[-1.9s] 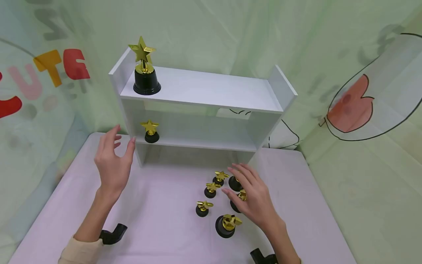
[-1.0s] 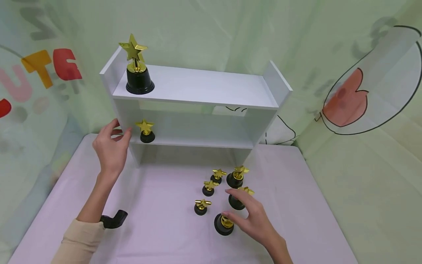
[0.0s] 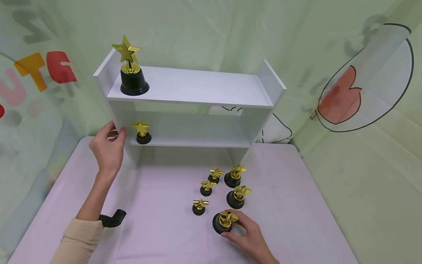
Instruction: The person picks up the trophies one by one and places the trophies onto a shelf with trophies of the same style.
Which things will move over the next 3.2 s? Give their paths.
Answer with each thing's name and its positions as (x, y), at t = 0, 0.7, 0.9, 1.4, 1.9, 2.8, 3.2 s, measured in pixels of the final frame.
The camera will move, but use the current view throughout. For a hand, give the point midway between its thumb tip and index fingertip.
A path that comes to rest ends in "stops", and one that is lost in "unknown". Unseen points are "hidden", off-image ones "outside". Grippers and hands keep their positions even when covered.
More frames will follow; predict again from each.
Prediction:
large gold star trophy: (224, 221) (223, 222) (224, 222) (222, 210) (218, 185) (199, 126) (183, 90)
right hand: (233, 222) (234, 222) (234, 221) (233, 210) (231, 187) (214, 130) (198, 97)

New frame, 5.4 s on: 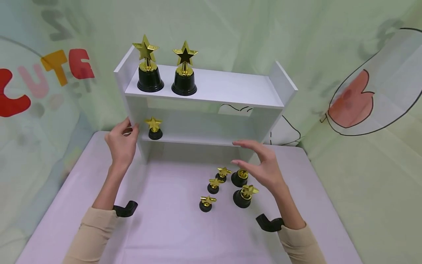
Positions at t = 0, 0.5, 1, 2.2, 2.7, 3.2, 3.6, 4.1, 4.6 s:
large gold star trophy: (245, 196) (245, 196) (245, 196) (245, 197) (245, 194) (244, 189) (241, 182) (236, 173) (234, 158)
right hand: (244, 154) (251, 181) (254, 189) (255, 196) (255, 194) (254, 192) (252, 186) (248, 177) (246, 163)

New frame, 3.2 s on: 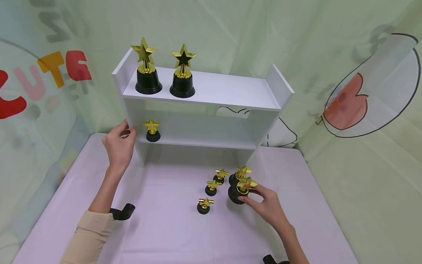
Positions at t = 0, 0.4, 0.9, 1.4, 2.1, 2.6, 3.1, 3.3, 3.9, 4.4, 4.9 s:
large gold star trophy: (241, 191) (238, 183) (234, 175) (231, 159) (230, 131) (229, 104) (223, 86) (220, 85) (216, 80) stops
right hand: (252, 193) (249, 188) (245, 178) (244, 165) (242, 137) (240, 111) (233, 92) (230, 89) (226, 83) (232, 82) (242, 97)

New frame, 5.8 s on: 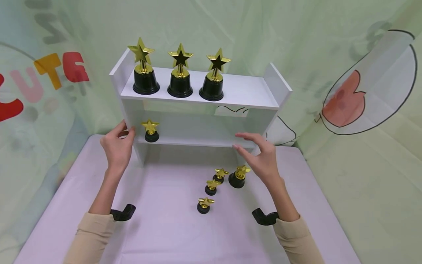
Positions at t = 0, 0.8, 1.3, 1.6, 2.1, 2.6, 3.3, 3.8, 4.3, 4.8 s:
large gold star trophy: (239, 176) (239, 176) (239, 176) (239, 175) (239, 177) (242, 177) (249, 160) (253, 132) (255, 100) (250, 85)
right hand: (245, 141) (253, 164) (251, 175) (249, 178) (248, 178) (251, 179) (258, 164) (263, 137) (262, 104) (256, 88)

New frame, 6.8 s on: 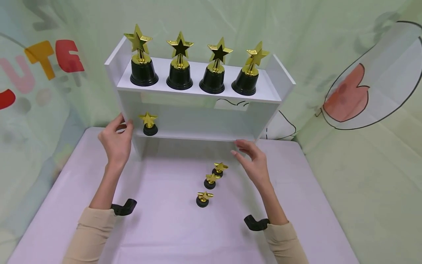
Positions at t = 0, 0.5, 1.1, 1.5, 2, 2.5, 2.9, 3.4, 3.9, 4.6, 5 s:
small gold star trophy: (218, 169) (218, 169) (218, 170) (218, 169) (221, 165) (216, 160) (205, 154) (190, 142) (182, 131) (179, 125) (179, 125)
right hand: (244, 147) (232, 164) (228, 168) (229, 166) (232, 162) (226, 158) (216, 152) (201, 139) (191, 127) (189, 119) (193, 120)

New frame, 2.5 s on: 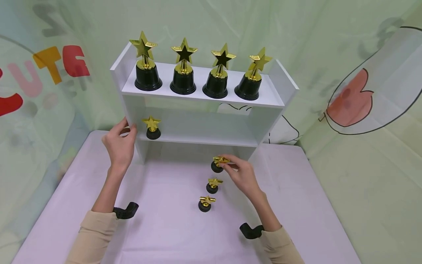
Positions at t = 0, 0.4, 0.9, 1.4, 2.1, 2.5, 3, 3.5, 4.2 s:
small gold star trophy: (218, 164) (208, 158) (193, 146) (185, 135) (181, 128) stops
right hand: (229, 162) (219, 156) (204, 143) (194, 130) (191, 123) (196, 123) (208, 136) (220, 160) (225, 179)

